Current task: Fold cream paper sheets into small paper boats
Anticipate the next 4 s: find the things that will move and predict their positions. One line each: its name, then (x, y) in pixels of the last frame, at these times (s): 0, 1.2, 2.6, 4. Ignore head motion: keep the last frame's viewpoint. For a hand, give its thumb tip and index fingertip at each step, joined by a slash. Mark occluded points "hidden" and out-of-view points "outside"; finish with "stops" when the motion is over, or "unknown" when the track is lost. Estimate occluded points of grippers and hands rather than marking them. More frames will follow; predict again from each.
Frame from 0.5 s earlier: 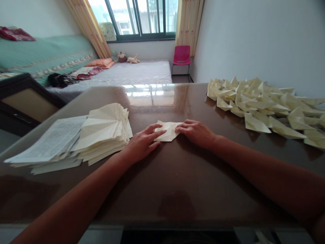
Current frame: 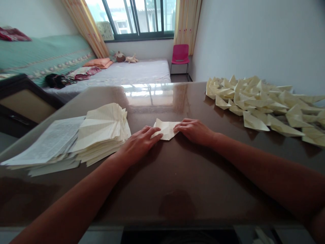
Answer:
cream paper sheet: (166, 129) (172, 140) stops
left hand: (155, 140)/(163, 136) (168, 146)/(163, 150) (168, 144)/(164, 147) (167, 149)/(174, 142)
right hand: (180, 131)/(175, 133) (177, 151)/(179, 149) (176, 145)/(177, 145) (188, 160)/(186, 160)

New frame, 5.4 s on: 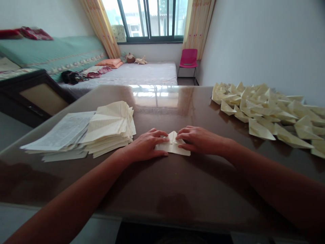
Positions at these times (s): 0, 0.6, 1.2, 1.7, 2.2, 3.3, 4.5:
left hand: (167, 154)/(172, 142) (167, 151)/(167, 150) (168, 143)/(167, 144) (166, 143)/(173, 136) (168, 148)/(177, 145) (161, 148)/(163, 148) (164, 147)/(161, 148)
right hand: (181, 147)/(177, 143) (180, 155)/(175, 145) (178, 142)/(181, 145) (177, 141)/(180, 140) (178, 139)/(179, 140) (190, 153)/(190, 155) (186, 146)/(186, 147)

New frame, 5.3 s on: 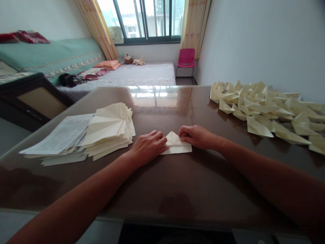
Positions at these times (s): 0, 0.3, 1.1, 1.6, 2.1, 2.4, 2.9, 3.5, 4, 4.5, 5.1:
cream paper sheet: (175, 144) (173, 143) (167, 154) (163, 149) (163, 154) (165, 132) (168, 136) (169, 134) stops
left hand: (168, 146)/(162, 144) (167, 145)/(163, 143) (169, 144)/(170, 141) (164, 137)/(162, 137) (168, 137)/(166, 138) (159, 123)/(156, 122) (156, 140)/(158, 140) (160, 136)/(155, 141) (159, 133)/(153, 138) (158, 134)/(152, 137) (162, 144)/(168, 139)
right hand: (182, 139)/(180, 138) (180, 137)/(178, 137) (175, 140)/(173, 140) (175, 137)/(174, 135) (172, 141)/(174, 141) (172, 143)/(174, 139) (179, 141)/(179, 142) (179, 136)/(179, 137) stops

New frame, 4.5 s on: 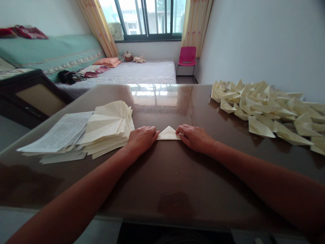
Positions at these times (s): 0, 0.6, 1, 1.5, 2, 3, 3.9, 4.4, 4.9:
cream paper sheet: (169, 134) (170, 134) (169, 133) (171, 134) (172, 144) stops
left hand: (159, 132)/(152, 136) (162, 143)/(168, 138) (160, 144)/(168, 139) (162, 143)/(167, 140) (171, 147)/(172, 141) (171, 150)/(172, 148) (171, 150)/(172, 146) (172, 149)/(173, 146) (170, 144)/(171, 143)
right hand: (181, 135)/(178, 135) (181, 135)/(178, 135) (179, 138)/(174, 136) (181, 135)/(180, 130) (177, 144)/(177, 144) (179, 141)/(179, 141) (181, 141)/(174, 143) (189, 146)/(179, 150) (186, 143)/(179, 148)

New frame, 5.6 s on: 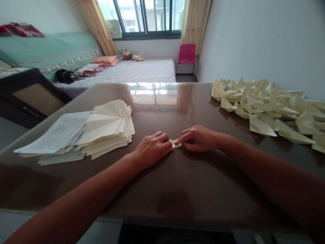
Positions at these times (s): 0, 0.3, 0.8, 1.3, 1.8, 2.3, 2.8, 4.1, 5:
cream paper sheet: (175, 144) (172, 145) (170, 144) (168, 145) (163, 150) (161, 150) (161, 148) (160, 152) (170, 131)
left hand: (174, 148)/(169, 148) (170, 145)/(173, 138) (170, 146)/(171, 137) (171, 146)/(168, 139) (172, 145)/(167, 140) (171, 138)/(166, 138) (170, 140)/(168, 140) (170, 139)/(169, 141) (160, 130)/(160, 129)
right hand: (186, 145)/(176, 147) (177, 144)/(176, 144) (178, 145)/(178, 145) (178, 145)/(178, 145) (177, 145)/(177, 145) (176, 143)/(175, 142) (175, 140)/(174, 139) (173, 142)/(175, 143) (180, 135)/(186, 142)

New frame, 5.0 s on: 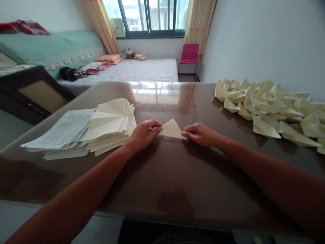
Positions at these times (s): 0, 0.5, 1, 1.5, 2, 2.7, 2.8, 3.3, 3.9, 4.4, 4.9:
cream paper sheet: (172, 130) (183, 150) (182, 146) (182, 148) (183, 149) stops
left hand: (162, 128)/(162, 128) (173, 142)/(174, 143) (171, 134)/(171, 138) (168, 139)/(170, 140) (168, 140)/(170, 140) (170, 142)/(173, 143) (170, 143)/(173, 144) (170, 143)/(174, 144) (169, 142)/(170, 141) (167, 141)/(169, 143) (172, 142)/(169, 145)
right hand: (182, 134)/(189, 141) (176, 145)/(173, 138) (178, 137)/(176, 139) (177, 140)/(177, 141) (176, 142)/(176, 142) (176, 143)/(176, 144) (176, 143)/(176, 144) (177, 143)/(176, 144) (178, 140)/(177, 141) (177, 138)/(176, 140) (176, 142)/(175, 144)

